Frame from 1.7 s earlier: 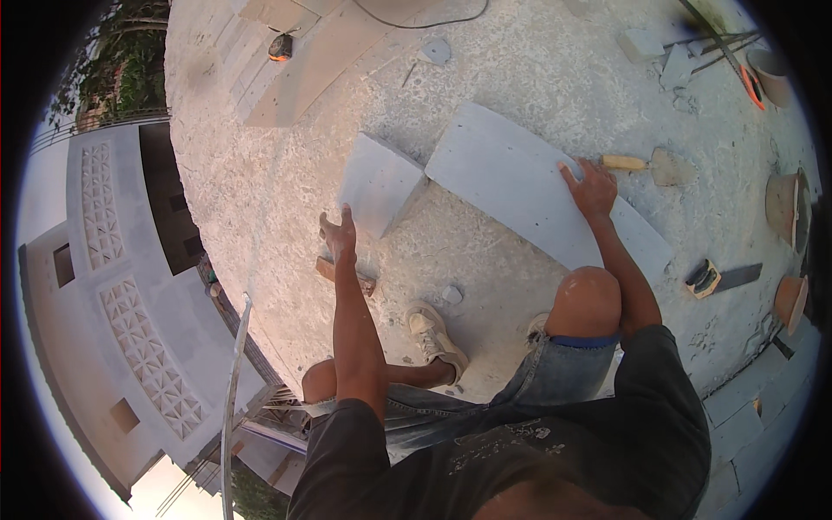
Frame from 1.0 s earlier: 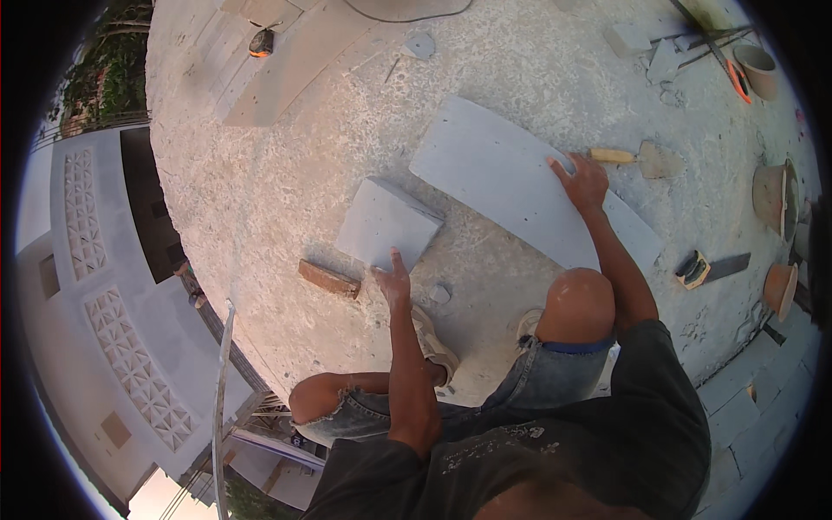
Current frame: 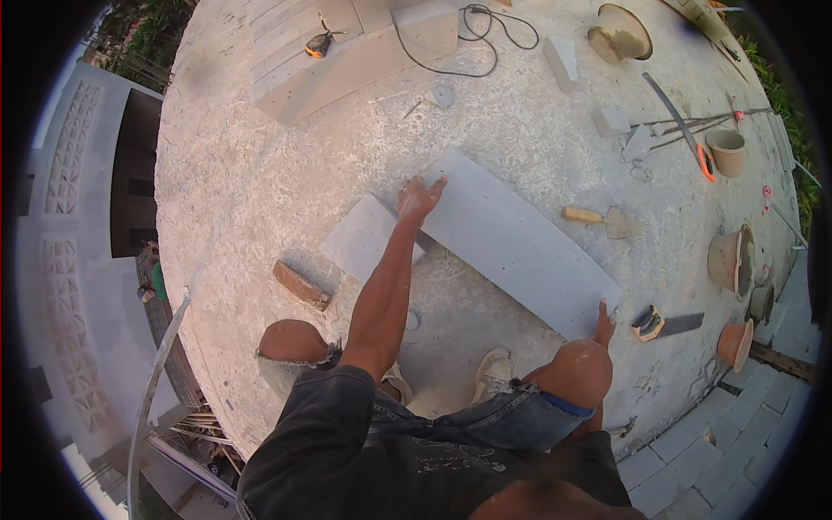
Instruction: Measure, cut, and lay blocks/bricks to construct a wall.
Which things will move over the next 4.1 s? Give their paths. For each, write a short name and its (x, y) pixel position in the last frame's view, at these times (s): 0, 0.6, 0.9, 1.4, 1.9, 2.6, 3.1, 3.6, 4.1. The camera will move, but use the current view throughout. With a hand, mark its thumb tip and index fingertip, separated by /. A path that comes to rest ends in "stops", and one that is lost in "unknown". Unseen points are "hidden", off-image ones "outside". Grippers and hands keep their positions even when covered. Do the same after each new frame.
long grey concrete block: (515, 244) (419, 215) (352, 243) (350, 256) (351, 230) stops
hand saw with yellow-orange handle: (663, 324) (663, 324) (663, 324) (663, 324) (663, 324) (663, 324) (666, 325) (660, 330) (605, 228)
left hand: (442, 181)/(417, 184) (286, 261)/(302, 272) (254, 310)/(274, 321) (266, 327)/(277, 333) (263, 298)/(257, 309) (392, 231)/(363, 203) (406, 265)/(386, 220) unknown
right hand: (602, 296)/(601, 304) (538, 155)/(567, 143) (419, 165)/(451, 145) (425, 181)/(441, 164) (455, 169)/(461, 169) (624, 324)/(644, 312) (624, 330)/(637, 337) (623, 326)/(638, 327) (620, 251)/(614, 257)

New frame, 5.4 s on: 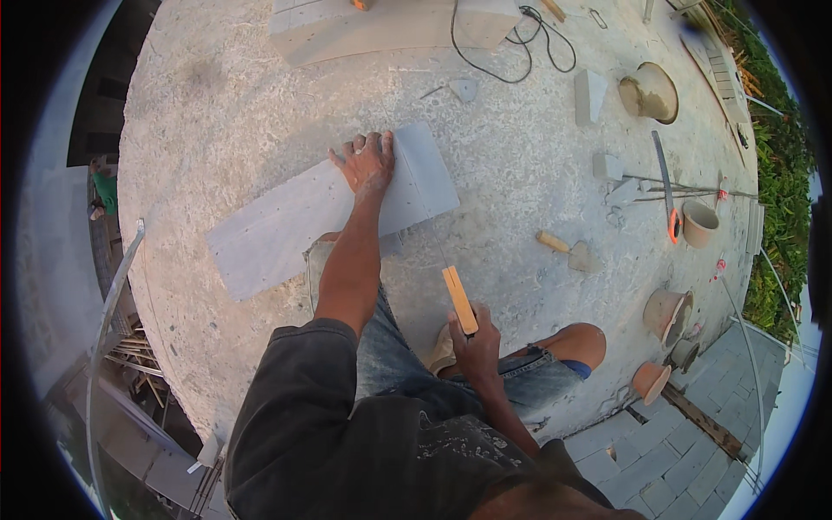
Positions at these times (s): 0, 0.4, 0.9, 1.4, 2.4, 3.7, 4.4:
hand saw with yellow-orange handle: (449, 264) (449, 259) (443, 248) (436, 220) (437, 222) (437, 225) (453, 258)
left hand: (387, 135)/(375, 134) (387, 135)/(374, 134) (387, 133)/(374, 134) (389, 135)/(375, 135) (384, 138)/(369, 126) (386, 191)/(355, 139) (382, 188)/(350, 135)
right hand: (451, 315)/(466, 306) (467, 320)/(478, 311) (461, 304)/(472, 299) (455, 277)/(466, 269) (456, 273)/(467, 268) (449, 275)/(461, 271) (478, 324)/(488, 318)

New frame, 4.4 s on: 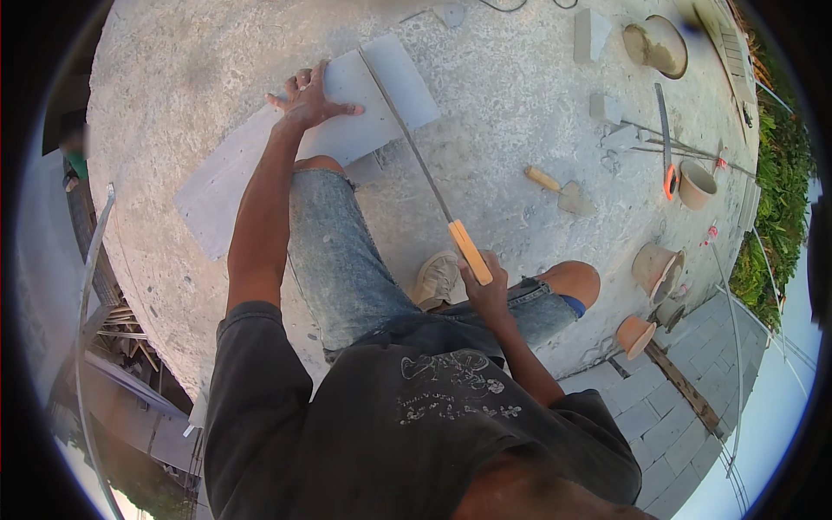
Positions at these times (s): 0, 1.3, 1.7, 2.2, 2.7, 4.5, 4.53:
hand saw with yellow-orange handle: (434, 190) (406, 151) (404, 161) (418, 223) (423, 227) (404, 140) (412, 163)
right hand: (461, 264)/(471, 258) (416, 217)/(427, 217) (412, 228)/(435, 210) (429, 296)/(440, 280) (436, 299)/(446, 281) (420, 195)/(433, 176) (428, 223)/(442, 204)

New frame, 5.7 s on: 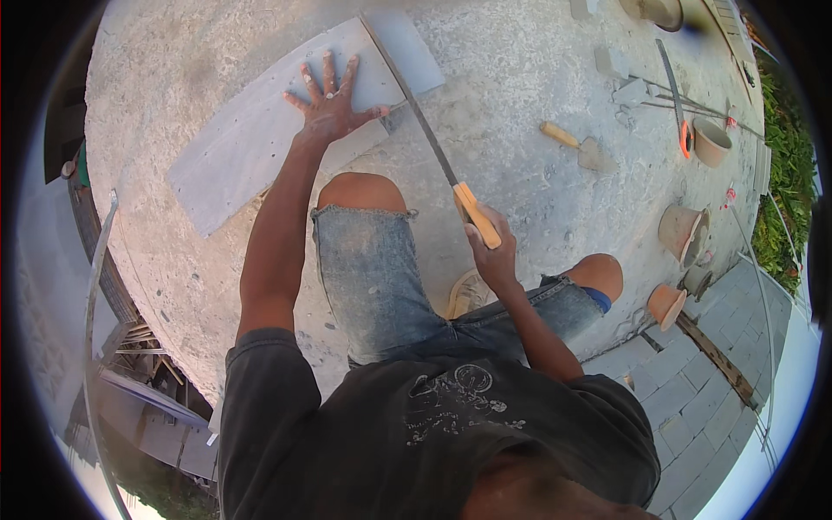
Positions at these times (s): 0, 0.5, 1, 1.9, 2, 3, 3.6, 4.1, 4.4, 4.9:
hand saw with yellow-orange handle: (439, 153) (443, 164) (441, 178) (441, 181) (447, 188) (450, 177) (409, 99) (424, 126) (446, 186) (447, 189)
right hand: (463, 220)/(476, 198) (466, 236)/(480, 212) (454, 243)/(467, 218) (457, 242)/(470, 218) (466, 252)/(476, 228) (469, 244)/(481, 221) (424, 159)/(440, 136) (445, 192)/(456, 167) (459, 246)/(474, 221) (466, 250)/(479, 225)

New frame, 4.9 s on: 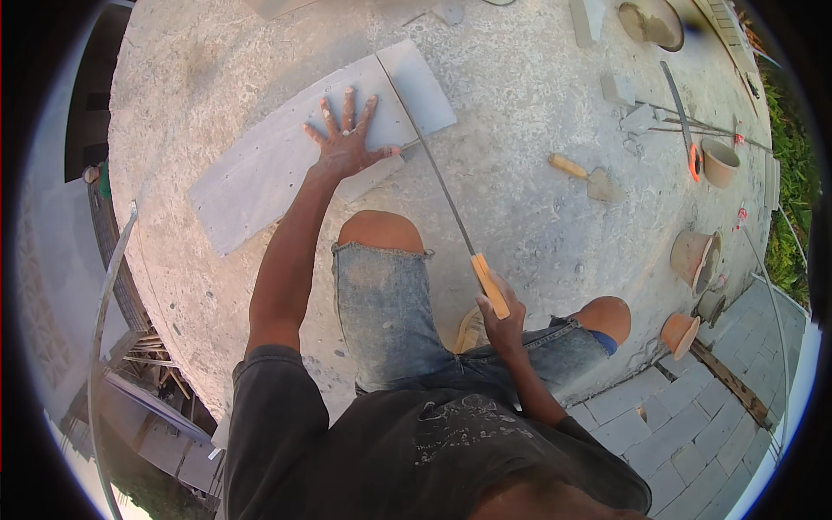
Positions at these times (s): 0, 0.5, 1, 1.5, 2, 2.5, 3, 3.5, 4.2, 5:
hand saw with yellow-orange handle: (458, 220) (466, 234) (464, 233) (465, 221) (463, 233) (456, 229) (461, 235) (462, 232) (429, 132) (457, 222)
right hand: (476, 280)/(489, 255) (480, 288)/(492, 264) (480, 286)/(491, 263) (480, 278)/(492, 254) (478, 284)/(490, 262) (463, 288)/(477, 264) (475, 292)/(488, 270) (472, 280)/(488, 258) (439, 184)/(454, 163) (472, 288)/(487, 264)

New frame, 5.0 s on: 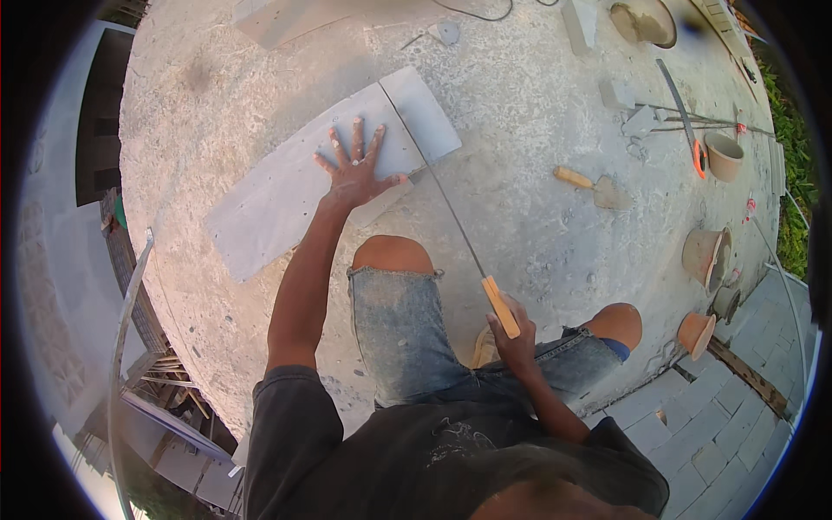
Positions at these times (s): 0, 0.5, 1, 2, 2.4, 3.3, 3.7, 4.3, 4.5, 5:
hand saw with yellow-orange handle: (468, 244) (465, 242) (469, 234) (472, 245) (471, 247) (449, 202) (438, 172) (449, 201) (454, 211) (460, 202)
right hand: (485, 307)/(498, 284) (482, 296)/(494, 274) (479, 282)/(493, 260) (487, 303)/(498, 282) (487, 297)/(496, 277) (471, 253)/(475, 228) (461, 223)/(464, 196) (472, 253)/(474, 227) (480, 271)/(484, 242) (489, 262)/(491, 234)

